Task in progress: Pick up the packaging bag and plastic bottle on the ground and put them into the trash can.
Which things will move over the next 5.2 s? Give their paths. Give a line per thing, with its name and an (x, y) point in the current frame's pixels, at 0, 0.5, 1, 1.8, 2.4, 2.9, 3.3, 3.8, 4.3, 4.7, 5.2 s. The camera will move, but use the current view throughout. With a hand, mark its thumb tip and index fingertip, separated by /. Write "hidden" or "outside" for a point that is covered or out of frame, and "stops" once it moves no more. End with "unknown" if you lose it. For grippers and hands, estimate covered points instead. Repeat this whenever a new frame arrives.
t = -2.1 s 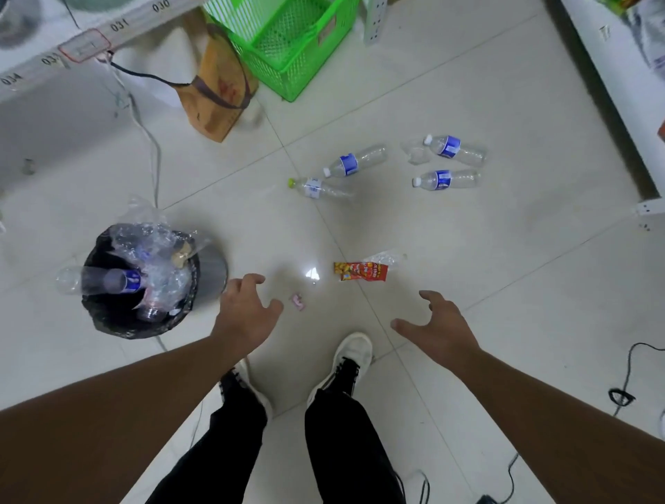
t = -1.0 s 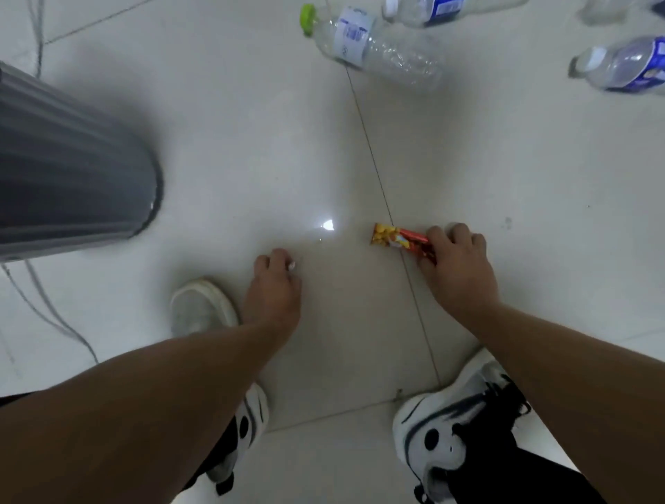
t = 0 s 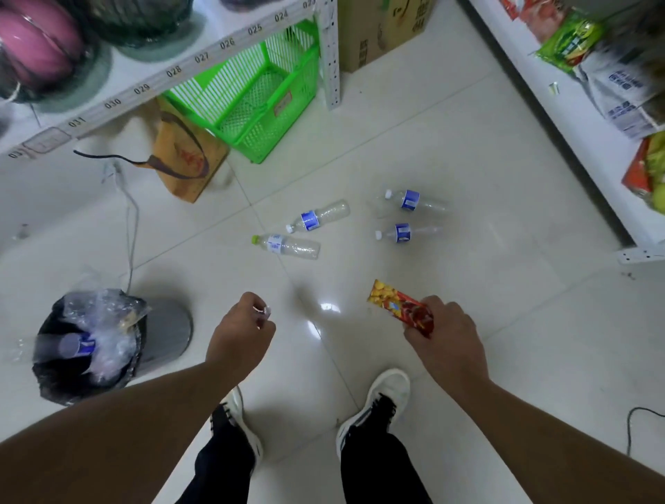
red and yellow snack wrapper: (401, 307) (375, 312) (334, 274) (346, 263) (309, 246) (311, 257) (260, 287) (174, 315) (122, 333) (83, 337) (92, 333)
small pink candy wrapper: (263, 313) (269, 299) (255, 264) (270, 283) (211, 269) (197, 304) (143, 341) (65, 376) (96, 364) stops
clear bottle with green cap: (287, 245) (287, 245) (287, 245) (280, 260) (214, 239) (186, 289) (131, 343) (76, 374) (95, 362) stops
left hand: (267, 320)/(264, 312) (264, 306)/(266, 302) (247, 266)/(249, 262) (268, 279)/(270, 277) (214, 270)/(211, 264) (198, 308)/(197, 308) (126, 347)/(136, 345) (41, 382)/(23, 355) (8, 395)/(5, 379) outside (13, 409)/(14, 384)
right hand: (407, 327)/(420, 314) (374, 329)/(388, 315) (322, 284)/(337, 282) (339, 270)/(351, 269) (296, 255)/(313, 250) (297, 283)/(316, 276) (233, 316)/(254, 311) (127, 348)/(144, 343) (55, 372)/(76, 366) (1, 382)/(54, 339) (95, 375)/(138, 336)

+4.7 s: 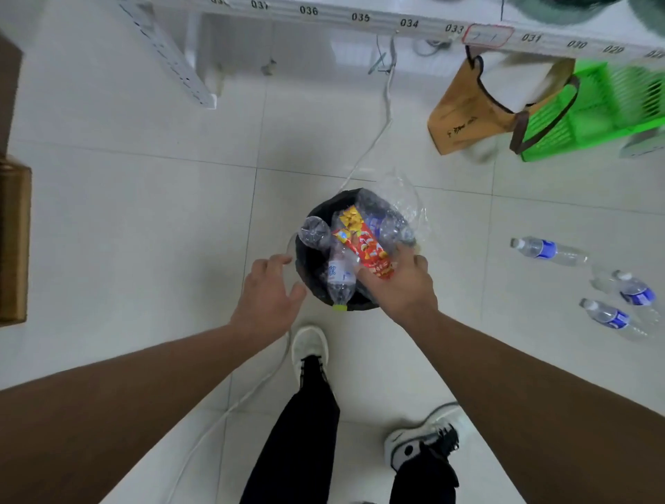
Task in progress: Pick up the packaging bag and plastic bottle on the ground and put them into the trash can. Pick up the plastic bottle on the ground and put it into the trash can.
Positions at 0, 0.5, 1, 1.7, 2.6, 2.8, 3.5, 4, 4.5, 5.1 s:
clear bottle with blue label: (551, 250) (551, 250) (551, 250) (551, 250) (551, 250) (551, 250) (578, 263) outside outside (610, 311)
clear bottle with blue label: (615, 318) (615, 318) (615, 318) (615, 318) (615, 318) (615, 318) (620, 325) outside outside outside
left hand: (299, 284)/(287, 260) (355, 296)/(347, 267) (523, 335)/(518, 294) outside outside (655, 268)/(655, 236) (575, 281)/(574, 257) outside outside (606, 316)/(613, 300)
right hand: (357, 264)/(391, 245) (455, 321)/(480, 300) (649, 432)/(664, 408) outside outside outside (622, 338)/(636, 332) outside outside outside

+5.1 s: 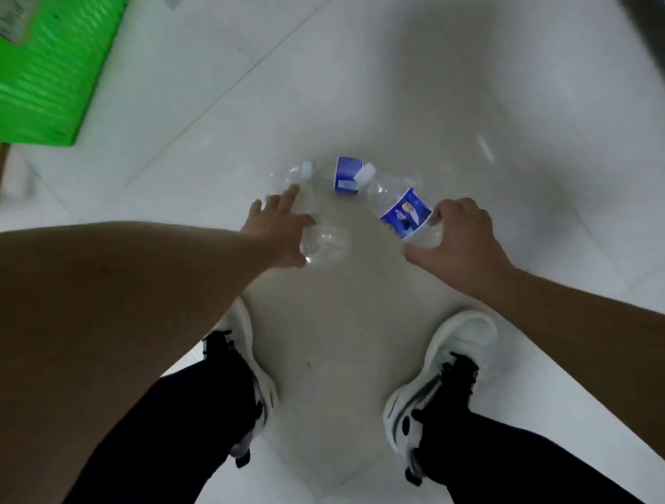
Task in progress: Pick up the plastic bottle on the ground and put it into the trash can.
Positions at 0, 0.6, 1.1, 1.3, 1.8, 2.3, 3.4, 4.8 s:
clear bottle with blue label: (315, 245) (223, 230) (60, 158) (82, 226) (25, 472) outside outside outside
clear bottle with blue label: (407, 214) (502, 234) (456, 217) (466, 285) outside outside outside outside
clear plastic scrap: (286, 182) (153, 165) hidden hidden hidden hidden hidden hidden
left hand: (306, 263)/(318, 219) (189, 285)/(189, 198) outside (5, 371)/(32, 240) outside outside outside outside
right hand: (405, 254)/(431, 228) (482, 326)/(549, 275) (415, 369)/(505, 289) (441, 447)/(513, 343) outside outside outside outside

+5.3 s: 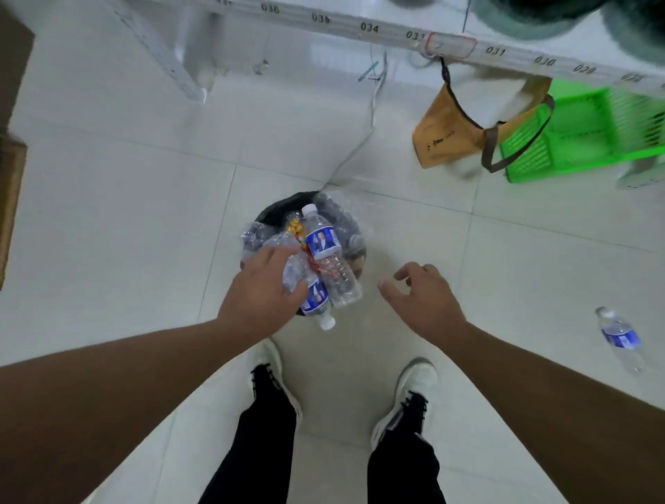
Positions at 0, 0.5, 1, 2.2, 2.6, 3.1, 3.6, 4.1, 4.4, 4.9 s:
clear bottle with blue label: (625, 341) (625, 341) (625, 341) (625, 341) (664, 348) outside outside outside (595, 354) (357, 340)
left hand: (304, 281)/(295, 253) (502, 296)/(502, 251) outside (647, 331)/outside (644, 326)/(663, 321) outside outside outside (535, 346)/(540, 317) (269, 349)/(274, 307)
right hand: (380, 282)/(394, 278) (602, 385)/(613, 362) outside outside (661, 373)/outside outside outside outside (637, 403)/(651, 345) (388, 395)/(404, 337)

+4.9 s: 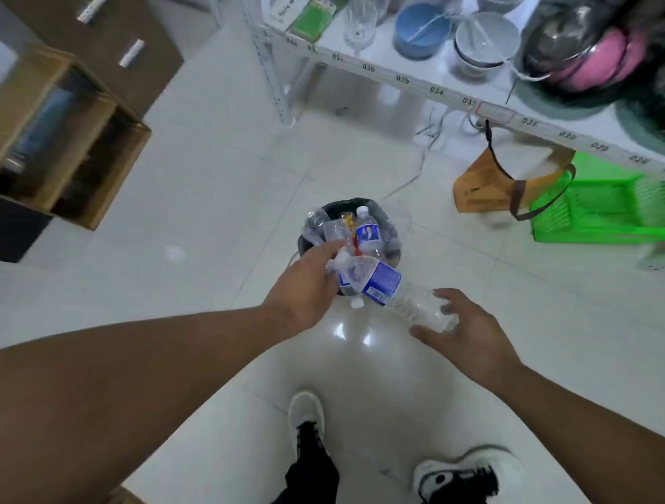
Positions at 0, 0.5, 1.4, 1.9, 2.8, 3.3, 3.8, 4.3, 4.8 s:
clear bottle with blue label: (342, 255) (342, 255) (342, 255) (342, 255) (342, 255) (348, 372) (342, 354) (309, 274) (330, 245)
clear bottle with blue label: (395, 290) (377, 239) (351, 231) (351, 236) stops
left hand: (332, 274)/(345, 243) (328, 243)/(326, 216) (333, 238)/(332, 208) (318, 239)/(319, 210) (321, 349)/(326, 316) (324, 366)/(342, 355) (308, 352)/(335, 328) (275, 266)/(304, 241) (308, 232)/(328, 210)
right hand: (412, 330)/(431, 295) (379, 261)/(403, 264) (343, 242)/(377, 246) (356, 257)/(388, 253) (364, 387)/(394, 365) (356, 402)/(365, 379) (357, 394)/(367, 362) (318, 314)/(342, 285) (326, 278)/(351, 270)

